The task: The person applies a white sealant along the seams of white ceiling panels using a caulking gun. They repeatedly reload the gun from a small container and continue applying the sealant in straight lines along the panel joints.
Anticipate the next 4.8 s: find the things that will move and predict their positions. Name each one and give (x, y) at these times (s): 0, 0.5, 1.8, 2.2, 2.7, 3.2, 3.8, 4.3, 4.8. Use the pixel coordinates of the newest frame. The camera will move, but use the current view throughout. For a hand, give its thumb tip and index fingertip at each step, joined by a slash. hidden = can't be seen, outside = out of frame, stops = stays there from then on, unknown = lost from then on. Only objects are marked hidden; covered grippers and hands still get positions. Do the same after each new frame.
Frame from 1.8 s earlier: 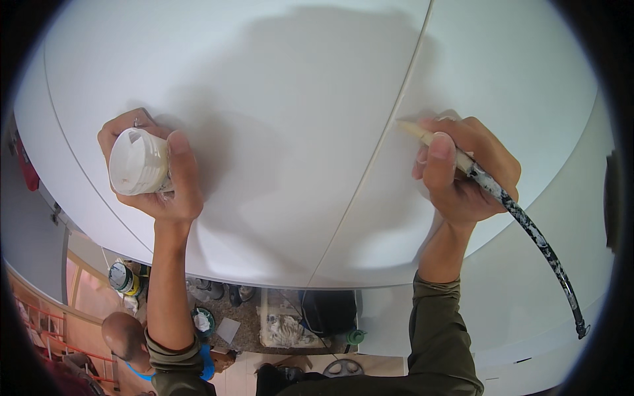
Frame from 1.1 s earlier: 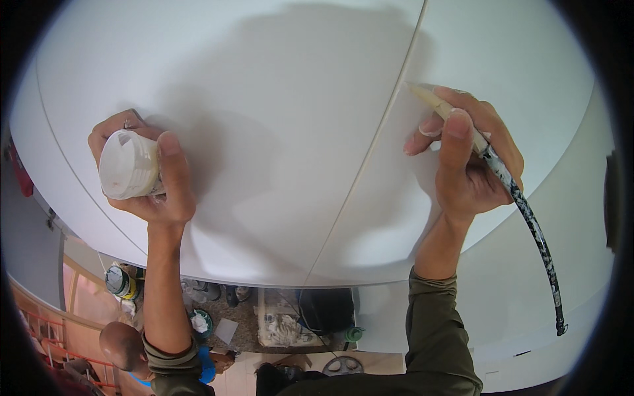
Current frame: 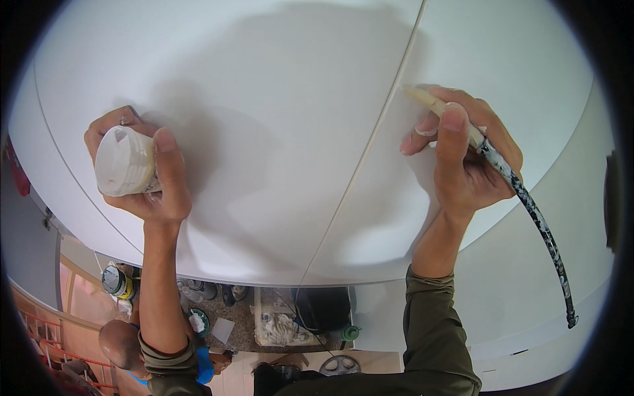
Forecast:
long paint-spattered black brush: (510, 178) (512, 180) (504, 203) (503, 204) (499, 205) (497, 209) (498, 207) (498, 204) (496, 210)
right hand: (448, 109)/(435, 93) (443, 111)/(436, 99) (419, 133)/(427, 133) (429, 133)/(429, 131) (426, 140)/(427, 138) (431, 142)/(428, 135) (436, 139)/(432, 127) (427, 142)/(426, 135) (422, 146)/(425, 144)

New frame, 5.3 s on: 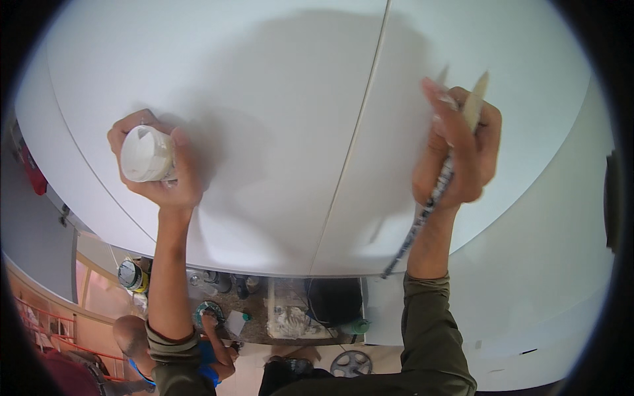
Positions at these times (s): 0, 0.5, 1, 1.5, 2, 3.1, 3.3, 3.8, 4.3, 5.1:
small white plastic jar: (148, 154) (154, 148) (152, 141) (160, 137) (177, 157) (270, 351) (272, 363) outside outside outside
long paint-spattered black brush: (446, 176) (407, 169) (398, 181) (387, 241) (374, 381) (352, 366) (360, 369) outside outside outside
left hand: (182, 127)/(169, 133) (190, 126)/(173, 131) (189, 121)/(174, 127) (191, 116)/(166, 114) (202, 145)/(175, 137) (288, 353)/(281, 350) (292, 361)/(284, 359) (304, 389)/(288, 388) outside outside
right hand: (431, 110)/(421, 91) (400, 98)/(378, 74) (392, 127)/(362, 101) (356, 214)/(368, 212) (364, 351)/(361, 352) (344, 336)/(339, 341) (353, 341)/(347, 338) outside outside outside

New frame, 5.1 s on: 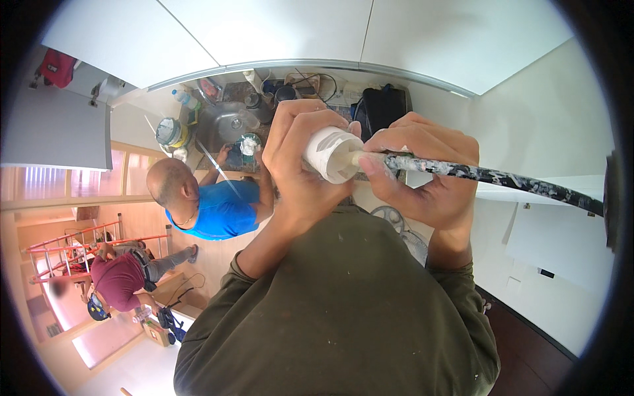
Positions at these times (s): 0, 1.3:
small white plastic jar: (335, 154) (313, 105)
long paint-spattered black brush: (471, 173) (453, 92)
left hand: (357, 134)/(343, 122) (334, 89)/(319, 81)
right hand: (365, 157)/(377, 148) (423, 86)/(412, 98)

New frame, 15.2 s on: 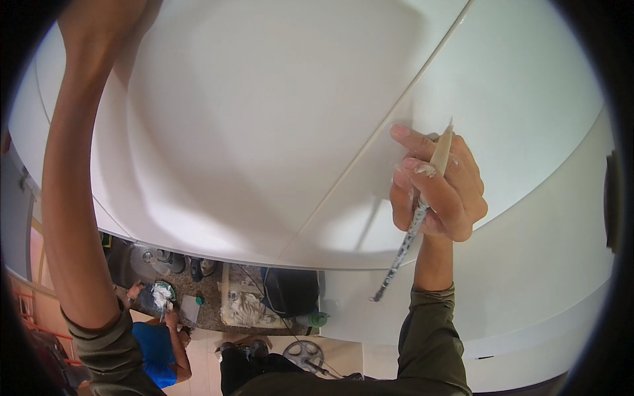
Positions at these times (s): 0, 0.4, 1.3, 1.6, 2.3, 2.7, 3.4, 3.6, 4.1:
small white plastic jar: hidden hidden (125, 110) (176, 306) (228, 359) (270, 390) (232, 373) (235, 377) (232, 385)
long paint-spattered black brush: (420, 213) (410, 221) (340, 373) (339, 369) (306, 368) (292, 363) (241, 350) (243, 352) (243, 359)
right hand: (386, 162)/(407, 161) (392, 168)/(409, 172) (337, 341)/(340, 340) (335, 343)/(341, 341) (287, 348)/(288, 341) (286, 345)/(288, 336) (291, 334)/(294, 332) (296, 336)/(299, 336) (319, 357)/(326, 356)

